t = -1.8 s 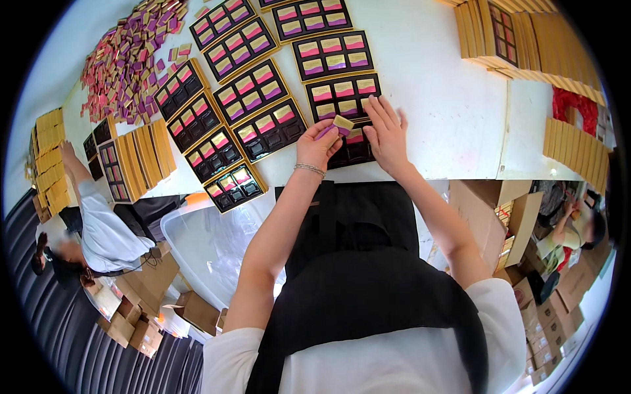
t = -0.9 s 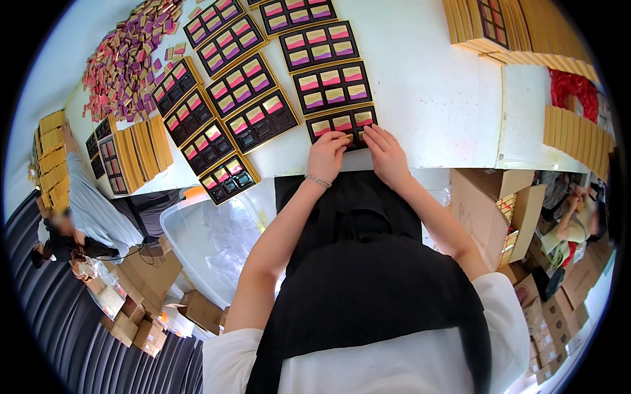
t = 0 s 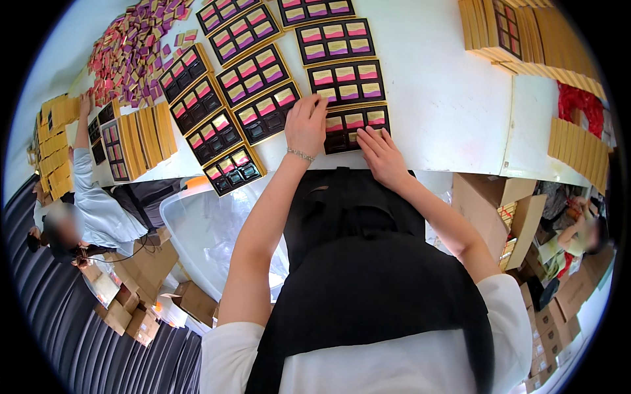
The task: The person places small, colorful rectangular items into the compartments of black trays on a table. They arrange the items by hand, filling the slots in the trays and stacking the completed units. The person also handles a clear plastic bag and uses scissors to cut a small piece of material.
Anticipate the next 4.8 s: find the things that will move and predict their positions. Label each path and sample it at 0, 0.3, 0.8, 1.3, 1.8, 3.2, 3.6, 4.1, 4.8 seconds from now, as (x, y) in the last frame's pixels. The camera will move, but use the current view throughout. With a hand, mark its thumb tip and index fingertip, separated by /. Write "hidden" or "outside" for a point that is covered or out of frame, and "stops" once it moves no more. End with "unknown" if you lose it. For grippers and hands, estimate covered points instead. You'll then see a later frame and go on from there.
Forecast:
left hand: (328, 115)/(327, 102) (341, 132)/(334, 99) (293, 88)/(281, 64) (182, 54)/(176, 43) (169, 53)/(169, 47) (307, 138)/(300, 114) (319, 138)/(300, 111) (183, 38)/(172, 30) (188, 60)/(187, 50)
right hand: (366, 156)/(360, 139) (368, 161)/(361, 138) (373, 160)/(364, 139) (189, 37)/(177, 39) (194, 32)/(190, 32) (346, 169)/(336, 143) (346, 166)/(334, 139) (200, 16)/(193, 8) (221, 22)/(220, 22)

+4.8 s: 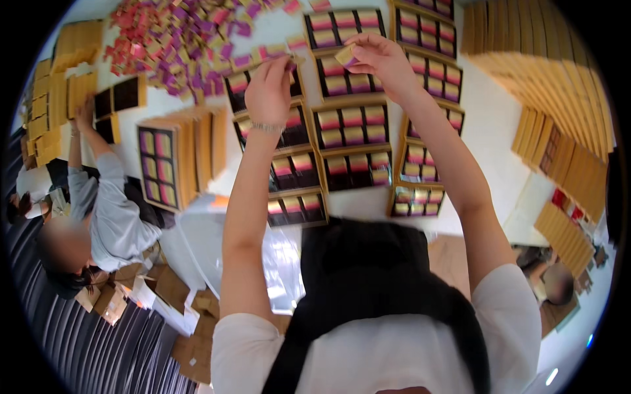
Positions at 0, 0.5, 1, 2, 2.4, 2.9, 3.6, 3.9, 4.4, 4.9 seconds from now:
purple and gold rectangular piece: (347, 56) (357, 178) hidden hidden hidden hidden (359, 182) stops
purple and gold rectangular piece: (293, 61) (334, 180) (341, 190) (339, 185) stops
left hand: (287, 73)/(290, 59) (336, 187)/(336, 186) (335, 197)/(335, 187) (324, 185)/(309, 167) (332, 191)/(314, 168) (346, 202)/(336, 177) (249, 63)/(224, 54) (248, 41)/(222, 31) (250, 34)/(237, 26) (250, 33)/(233, 26)
right hand: (353, 52)/(345, 48) (363, 179)/(368, 171) (363, 191)/(359, 178) (352, 205)/(348, 183) (348, 206)/(348, 180) (354, 203)/(352, 176) (291, 47)/(276, 29) (254, 28)/(248, 15) (268, 18)/(270, 13) (279, 28)/(278, 19)

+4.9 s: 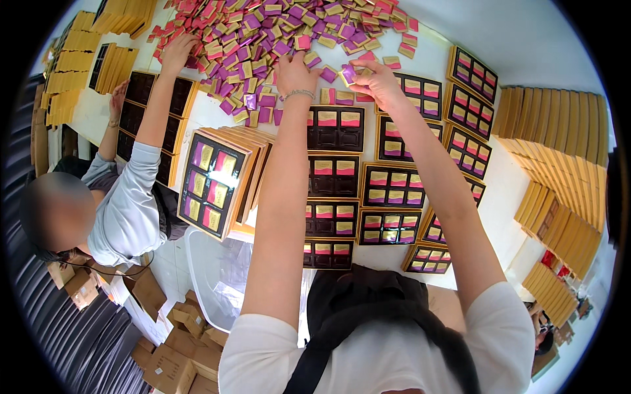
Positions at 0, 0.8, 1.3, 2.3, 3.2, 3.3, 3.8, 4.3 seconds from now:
purple and gold rectangular piece: hidden (315, 65) (340, 123) (306, 136) hidden hidden hidden hidden
purple and gold rectangular piece: (348, 74) (351, 112) (352, 136) (328, 137) stops
left hand: (318, 70)/(303, 56) (314, 68)/(309, 61) (326, 135)/(324, 129) (305, 138)/(300, 129) (326, 163)/(311, 136) (324, 164)/(311, 137) (326, 89)/(316, 78) (311, 111)/(307, 99)
right hand: (352, 76)/(351, 65) (332, 50)/(331, 41) (356, 137)/(357, 129) (335, 125)/(339, 114) (337, 162)/(340, 155) (338, 162)/(339, 155) (337, 159)/(337, 154) (336, 157)/(333, 151)

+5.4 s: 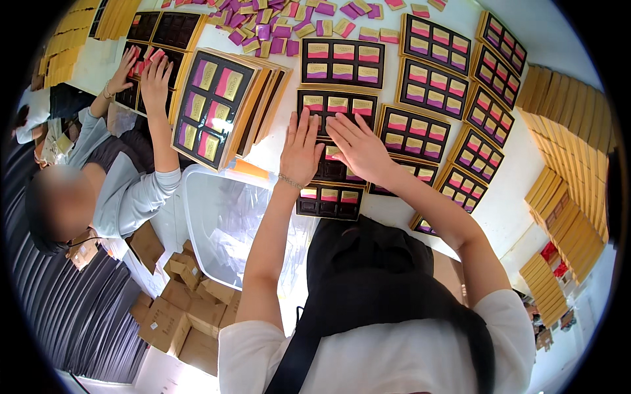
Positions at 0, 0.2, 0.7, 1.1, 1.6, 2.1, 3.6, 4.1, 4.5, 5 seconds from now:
purple and gold rectangular piece: hidden hidden (344, 12) (368, 24) (352, 133) hidden hidden hidden hidden (364, 109)
purple and gold rectangular piece: hidden hidden hidden (332, 10) (309, 156) (311, 169) stops
purple and gold rectangular piece: hidden hidden hidden hidden hidden hidden (370, 123) (335, 163) (332, 170) (336, 156)
purple and gold rectangular piece: hidden hidden hidden hidden hidden hidden (326, 113) (304, 199) (309, 194) (312, 192)
left hand: (317, 142)/(313, 116) (323, 146)/(316, 117) (327, 22)/(325, 7) (329, 9)/(327, 8) (303, 155)/(297, 156) (312, 166)/(295, 159) (319, 117)/(316, 107) (302, 198)/(299, 189) (307, 192)/(297, 185) (311, 186)/(299, 183)
right hand: (339, 154)/(331, 128) (333, 161)/(331, 128) (352, 15)/(349, 2) (361, 32)/(363, 15) (351, 143)/(353, 135) (351, 160)/(358, 126) (373, 112)/(370, 107) (337, 163)/(336, 153) (335, 177)/(335, 166) (336, 192)/(337, 159)

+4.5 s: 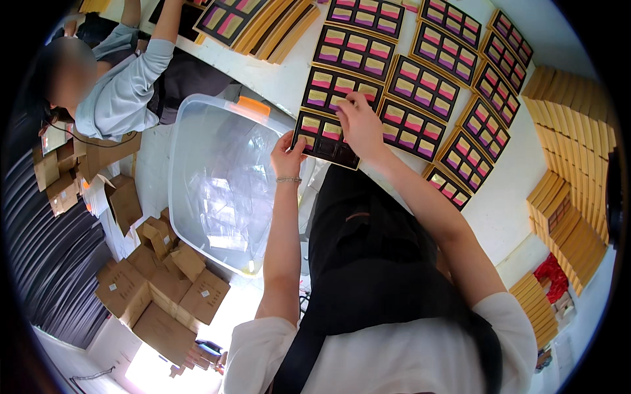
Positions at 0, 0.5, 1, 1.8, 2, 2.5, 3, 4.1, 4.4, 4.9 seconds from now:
bunch of clear plastic covers: hidden hidden hidden hidden hidden hidden hidden (226, 196) (226, 196) (213, 205)
purple and gold rectangular piece: (337, 103) (344, 90) (344, 90) (344, 90) (344, 90) (344, 90) (344, 90) hidden hidden hidden
purple and gold rectangular piece: hidden hidden hidden outside outside (375, 120) (354, 137) hidden hidden hidden
left hand: (303, 139)/(295, 133) (310, 131)/(297, 130) (315, 134)/(299, 133) outside outside outside (333, 124)/(325, 126) (241, 195)/(210, 196) (231, 196)/(203, 202) (210, 210)/(200, 224)
right hand: (338, 117)/(340, 105) (335, 136)/(344, 99) (356, 51)/(360, 36) outside outside (384, 119)/(384, 109) (365, 143)/(359, 130) (348, 159)/(346, 134) (246, 159)/(251, 160) (208, 172)/(216, 178)

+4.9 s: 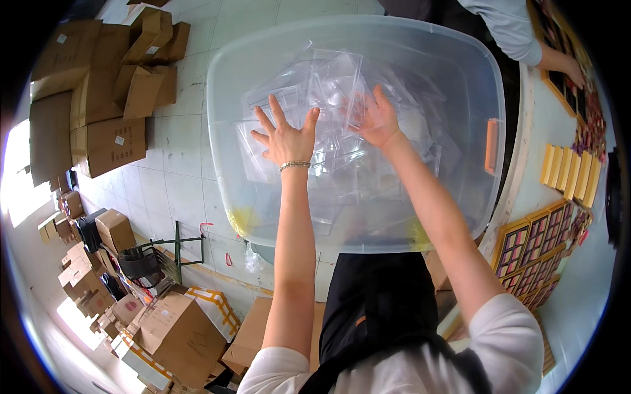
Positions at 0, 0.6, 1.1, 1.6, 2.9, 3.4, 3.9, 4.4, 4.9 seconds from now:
black six-slot tray with gold rim: (466, 329) (466, 329) (466, 329) (466, 329) (466, 329) (466, 329) (466, 329) (456, 319) (455, 323)
bunch of clear plastic covers: (330, 113) (347, 130) (442, 161) (555, 286) (594, 213) stops
clear plastic cover: hidden hidden hidden hidden (554, 327) (468, 354) (459, 335) (455, 318) (455, 322)
left hand: (319, 112)/(270, 98) (372, 127)/(337, 97) (502, 208)/(495, 157) (525, 347)/(549, 333) (571, 321)/(567, 307) (463, 368)/(478, 349) (471, 310)/(477, 301) (465, 296)/(467, 290) (465, 308)/(470, 297)
right hand: (377, 84)/(352, 91) (382, 109)/(350, 103) (491, 192)/(467, 162) (517, 325)/(524, 300) (536, 352)/(554, 331) (445, 356)/(470, 354) (433, 345)/(459, 351) (437, 330)/(465, 328) (434, 330)/(462, 328)

